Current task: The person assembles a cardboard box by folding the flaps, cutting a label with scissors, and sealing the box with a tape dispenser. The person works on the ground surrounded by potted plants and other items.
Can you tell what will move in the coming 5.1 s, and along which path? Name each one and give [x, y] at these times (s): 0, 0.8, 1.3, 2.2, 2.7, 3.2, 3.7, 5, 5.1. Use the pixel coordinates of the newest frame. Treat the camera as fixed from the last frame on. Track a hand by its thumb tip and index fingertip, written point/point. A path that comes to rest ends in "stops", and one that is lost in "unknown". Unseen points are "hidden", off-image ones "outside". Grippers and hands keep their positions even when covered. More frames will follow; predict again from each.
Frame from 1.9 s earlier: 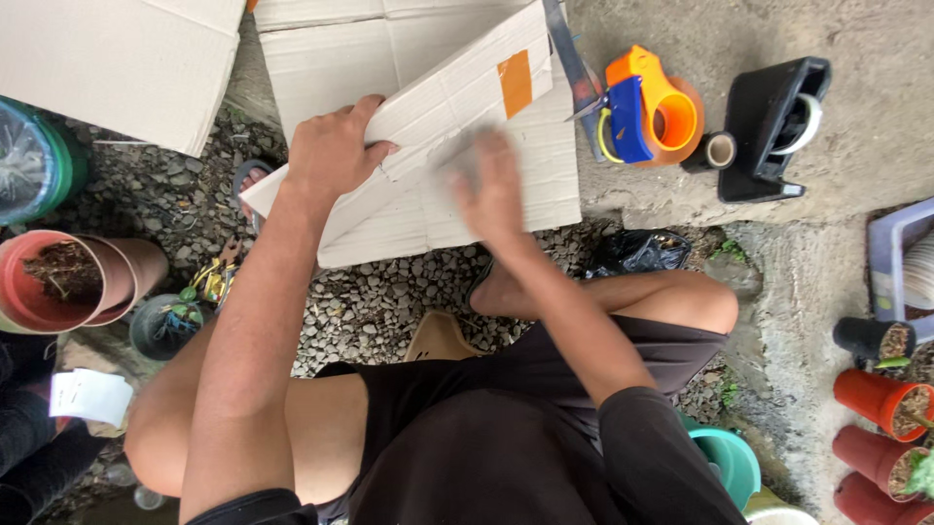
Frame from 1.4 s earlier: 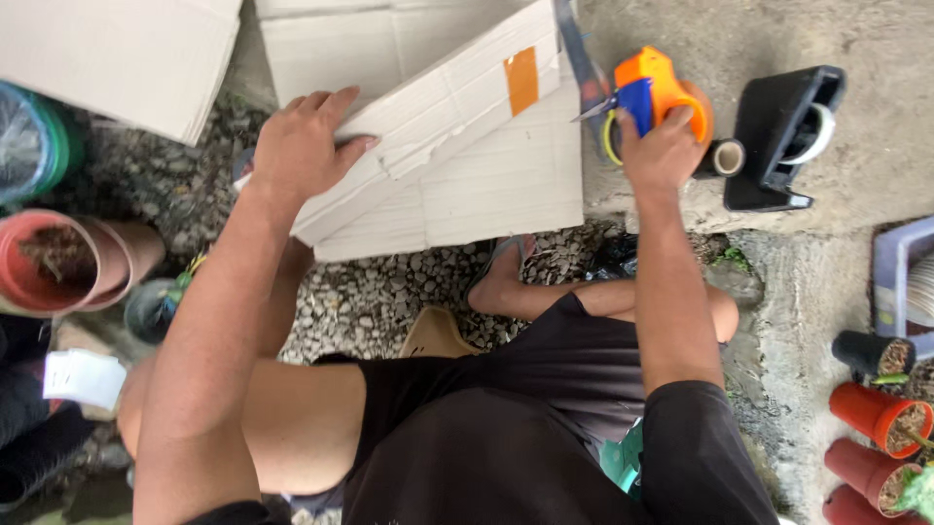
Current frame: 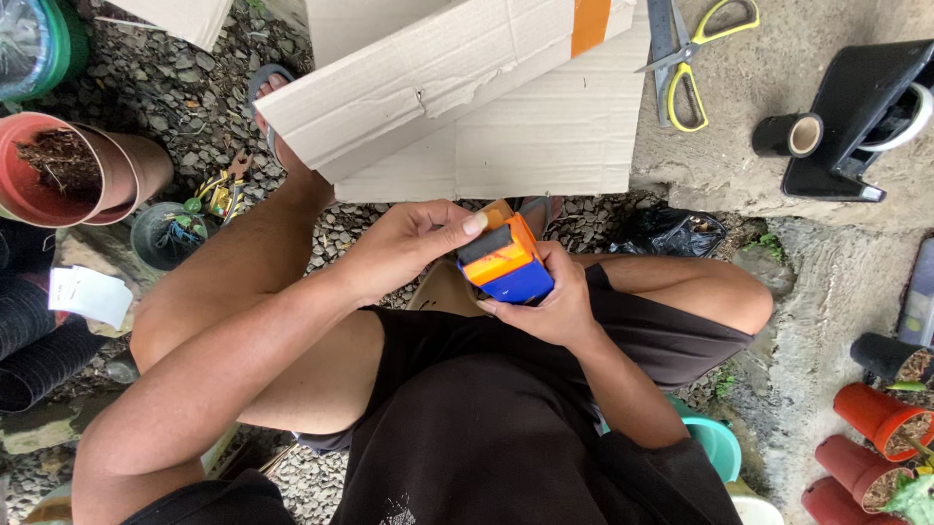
folded triangular cardboard box: [445, 73] [445, 73] [445, 73] [445, 73] [467, 62] [468, 70] outside [526, 1] outside
orange and blue tape dispenser: [505, 262] [475, 237] [459, 165] [461, 158] [475, 155] [475, 154] [481, 79] [500, 102] [496, 102]
left hand: [474, 222]/[488, 238] [430, 170]/[440, 164] [390, 8]/[388, 8] [404, 24]/outside [431, 177]/[396, 70] [411, 162]/[388, 71] [419, 94]/outside [521, 44]/outside [518, 45]/outside
right hand: [487, 302]/[520, 257] [456, 270]/[496, 230] [438, 202]/[483, 173] [437, 196]/[479, 179] [457, 192]/[500, 153] [457, 190]/[502, 150] [460, 113]/[510, 79] [483, 146]/[526, 114] [481, 145]/[525, 109]

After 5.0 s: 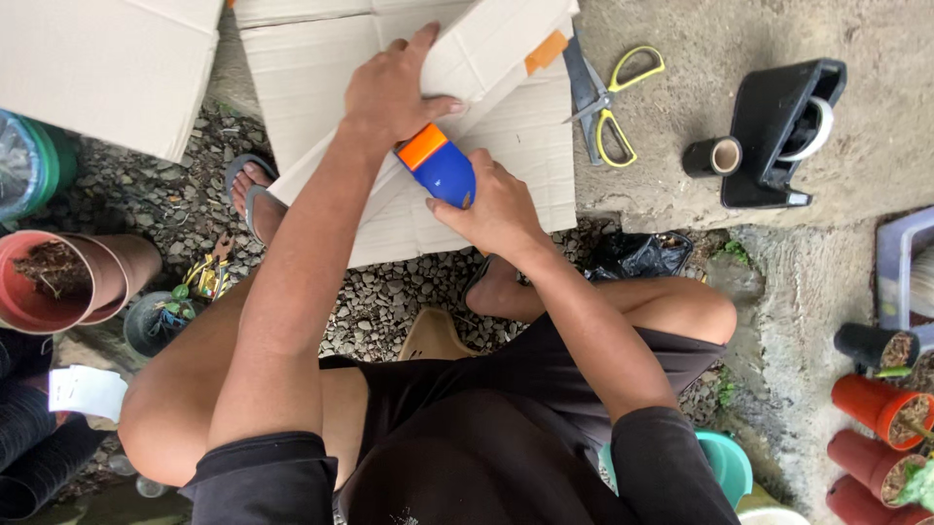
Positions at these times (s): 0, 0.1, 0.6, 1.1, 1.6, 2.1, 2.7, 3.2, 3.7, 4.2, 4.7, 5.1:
folded triangular cardboard box: [438, 90] [438, 90] [432, 97] [433, 101] [430, 104] [437, 113] [425, 133] [427, 147] [432, 243] [435, 294] [435, 297] [446, 195]
orange and blue tape dispenser: [439, 168] [436, 168] [435, 169] [435, 169] [446, 187] [442, 181] [457, 207] [475, 245] [519, 358] [536, 393] [529, 393] [476, 301]
left hand: [457, 112]/[427, 21] [454, 113]/[426, 26] [439, 110]/[428, 28] [438, 110]/[432, 21] [440, 108]/[433, 21] [418, 126]/[402, 80] [414, 170]/[404, 96] [396, 190]/[403, 144] [390, 340]/[402, 290] [403, 411]/[417, 358] [411, 411]/[429, 360] [400, 241]/[413, 188]
right hand: [432, 206]/[468, 173] [430, 206]/[467, 169] [429, 209]/[455, 135] [434, 208]/[457, 133] [445, 217]/[464, 149] [443, 211]/[460, 147] [462, 237]/[464, 167] [480, 278]/[481, 206] [533, 385]/[520, 328] [558, 428]/[530, 373] [542, 424]/[514, 371] [473, 327]/[483, 264]

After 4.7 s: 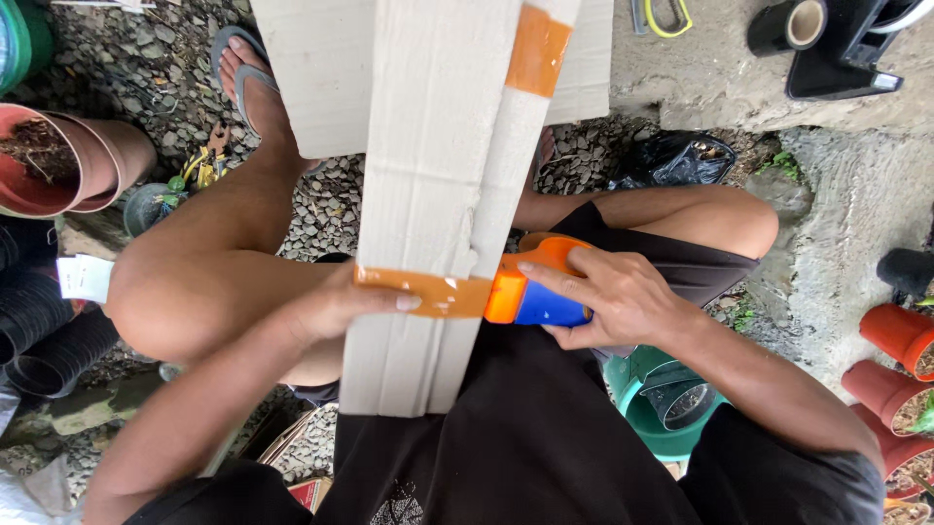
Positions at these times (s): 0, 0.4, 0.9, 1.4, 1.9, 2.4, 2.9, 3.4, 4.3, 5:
folded triangular cardboard box: [441, 182] [457, 56] [436, 19] [434, 11] [430, 3] [424, 0] outside outside outside [335, 110]
orange and blue tape dispenser: [540, 287] [485, 192] [429, 137] [421, 148] [423, 160] [420, 141] [413, 142] [594, 32] [617, 52] [617, 52]
left hand: [410, 300]/[433, 253] [400, 106]/[417, 49] [393, 67]/outside [384, 115]/outside [381, 107]/outside [373, 102]/outside [390, 94]/outside [370, 94]/outside [368, 97]/outside [241, 181]/[259, 80]
right hand: [552, 322]/[525, 261] [482, 217]/[496, 139] [436, 184]/[461, 110] [430, 175]/[456, 100] [435, 190]/[467, 110] [420, 152]/[439, 78] [409, 150]/[423, 74] [538, 87]/[568, 4] [419, 102]/[407, 67] [676, 128]/outside

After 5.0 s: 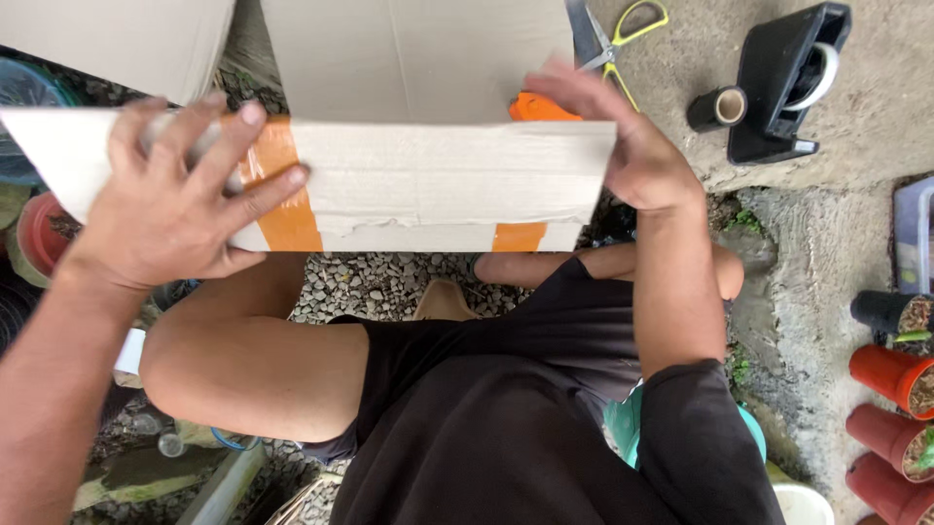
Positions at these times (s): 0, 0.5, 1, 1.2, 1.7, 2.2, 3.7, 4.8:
folded triangular cardboard box: [358, 182] [404, 69] [292, 66] [233, 88] [220, 90] [224, 102] [211, 82] [230, 69]
left hand: [273, 243]/[298, 164] [252, 277]/[44, 114] [331, 183]/[380, 110] [336, 229]/[357, 149] [357, 208]/[404, 160] [355, 203]/[400, 145] [418, 156]/[407, 129] [408, 172]/[415, 158]
right hand: [618, 185]/[566, 86] [609, 172]/[593, 117] [538, 215]/[630, 113] [478, 235]/[488, 203] [466, 225]/[464, 211] [487, 199]/[482, 177] [444, 196]/[441, 184] [471, 161]/[491, 146]

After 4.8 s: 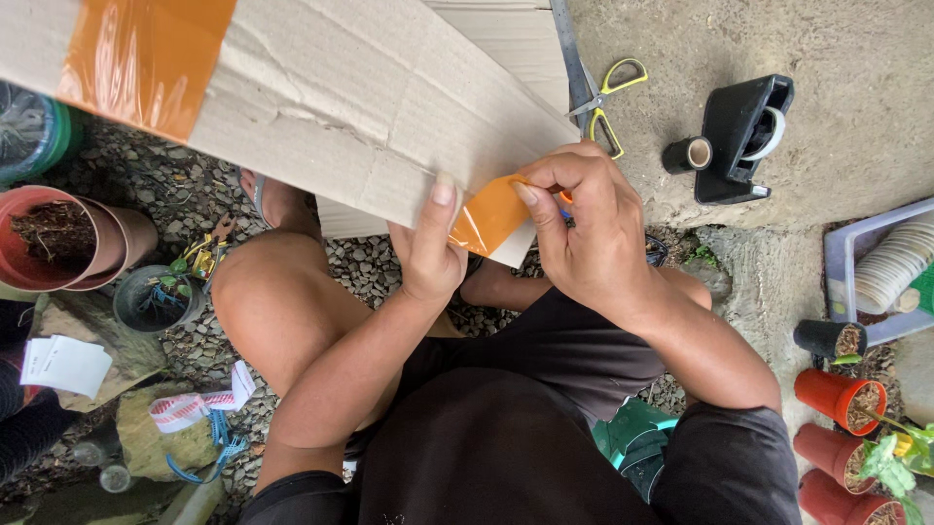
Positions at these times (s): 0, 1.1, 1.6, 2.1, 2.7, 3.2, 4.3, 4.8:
folded triangular cardboard box: [299, 88] [320, 89] [314, 86] [458, 79] [478, 73] [474, 76] [517, 93] [500, 99]
left hand: [439, 192]/[443, 180] [452, 187]/[445, 152] [444, 189]/[445, 159] [485, 190]/[474, 160] [466, 146]/[450, 112] [432, 167]/[429, 155] [439, 149]/[423, 116] [436, 154]/[422, 123]
right hand: [516, 184]/[540, 172] [533, 149]/[587, 130] [491, 238]/[485, 171] [513, 208]/[533, 149] [486, 162]/[511, 118] [456, 168]/[469, 151] [554, 140]/[574, 108] [540, 142]/[560, 106]

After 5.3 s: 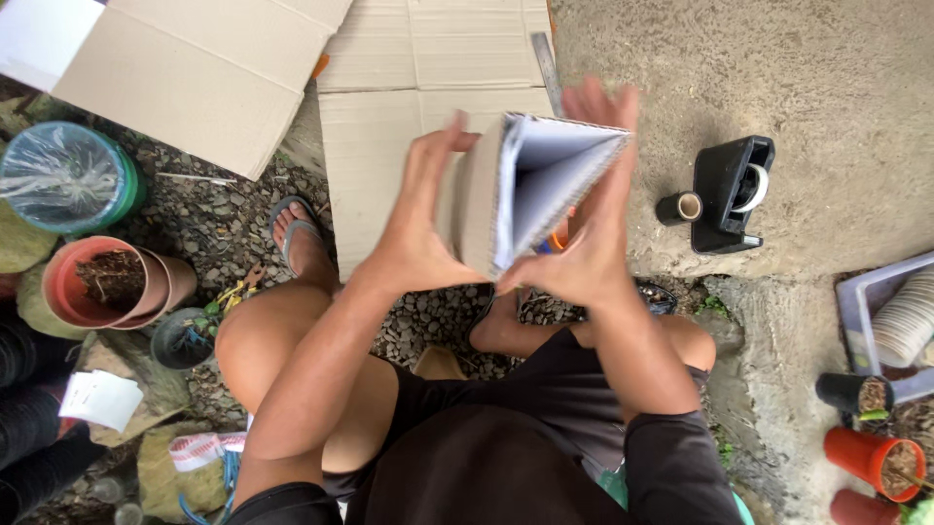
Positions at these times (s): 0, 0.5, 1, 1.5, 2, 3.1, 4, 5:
folded triangular cardboard box: [525, 190] [540, 191] [516, 162] [519, 147] [506, 124] [410, 133] [432, 160] [447, 149]
left hand: [517, 288]/[459, 122] [506, 276]/[476, 139] [503, 216]/[459, 115] [501, 209]/[456, 120] [486, 178]/[468, 119] [422, 174]/[410, 135] [421, 209]/[436, 168] [408, 178]/[404, 146]
right hand: [505, 258]/[628, 113] [469, 278]/[651, 156] [524, 188]/[584, 122] [520, 180]/[529, 137] [509, 168]/[529, 127] [489, 210]/[497, 170] [459, 209]/[466, 169] [457, 240]/[492, 178]

